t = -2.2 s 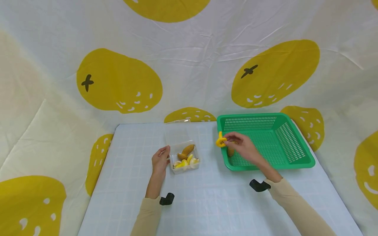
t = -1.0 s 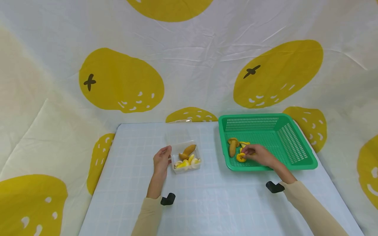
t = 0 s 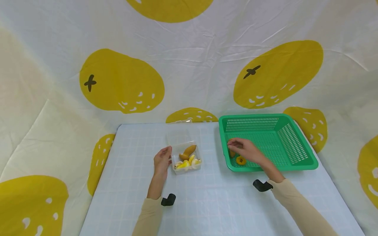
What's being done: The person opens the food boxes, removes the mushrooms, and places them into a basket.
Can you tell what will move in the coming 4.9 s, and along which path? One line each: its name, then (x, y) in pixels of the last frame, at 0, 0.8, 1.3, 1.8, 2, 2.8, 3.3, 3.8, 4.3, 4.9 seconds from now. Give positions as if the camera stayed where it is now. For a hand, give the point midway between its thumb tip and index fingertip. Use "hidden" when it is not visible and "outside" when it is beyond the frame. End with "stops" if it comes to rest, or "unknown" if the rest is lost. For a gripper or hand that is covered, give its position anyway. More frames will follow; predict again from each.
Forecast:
yellow chanterelle mushroom: (184, 165) (184, 165) (184, 165) (184, 165) (180, 165) (184, 156) (193, 153) (208, 148) (227, 144) (247, 148)
right hand: (229, 147) (201, 145) (184, 156) (179, 165) (179, 166) (181, 158) (191, 149) (207, 143) (228, 139) (249, 144)

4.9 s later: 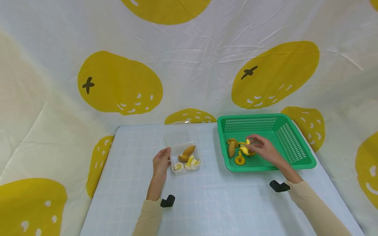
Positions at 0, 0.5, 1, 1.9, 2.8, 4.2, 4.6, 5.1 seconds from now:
yellow chanterelle mushroom: (245, 148) (249, 157) stops
cream-capped mushroom: (178, 167) (178, 167) (178, 167) (178, 167) (178, 167) (179, 164) (185, 157) (196, 152)
right hand: (247, 144) (250, 154) (248, 153) (226, 142) (189, 150) (175, 164) (182, 152) (196, 146)

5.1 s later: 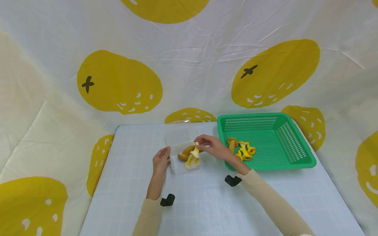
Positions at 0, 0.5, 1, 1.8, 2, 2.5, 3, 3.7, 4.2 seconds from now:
cream-capped mushroom: (196, 151) (211, 146) (233, 142) (254, 148) (256, 151) (259, 158) (256, 162) stops
right hand: (195, 145) (212, 140) (236, 137) (256, 142) (257, 145) (257, 151) (253, 149) (231, 141) (214, 140)

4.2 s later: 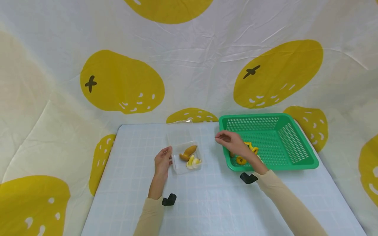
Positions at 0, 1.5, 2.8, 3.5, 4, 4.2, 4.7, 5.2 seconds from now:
yellow chanterelle mushroom: (191, 160) (190, 163) (197, 151) (221, 140) (241, 138) (248, 139) (258, 146) (264, 154)
right hand: (216, 140) (186, 163) (200, 153) (224, 143) (244, 141) (252, 142) (262, 148) (267, 157)

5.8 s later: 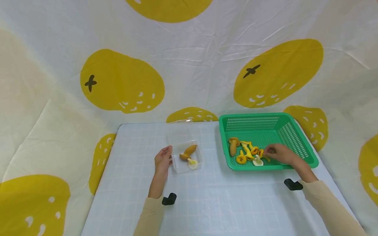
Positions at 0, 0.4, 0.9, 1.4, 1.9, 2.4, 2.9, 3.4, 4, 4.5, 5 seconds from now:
cream-capped mushroom: (193, 164) (193, 164) (193, 164) (193, 164) (193, 164) (193, 164) (191, 164) (191, 158) (201, 150) (219, 143) (240, 139)
right hand: (265, 156) (256, 151) (240, 147) (223, 143) (202, 148) (188, 157) (184, 163) (185, 154) (201, 143) (221, 136) (245, 132)

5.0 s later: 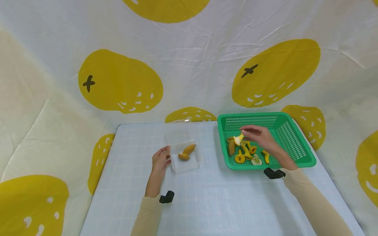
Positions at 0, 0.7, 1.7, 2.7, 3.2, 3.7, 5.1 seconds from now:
cream-capped mushroom: (239, 139) (259, 142) (260, 152) stops
right hand: (243, 132) (263, 136) (261, 144) (241, 135) (224, 134) (204, 137) (183, 156)

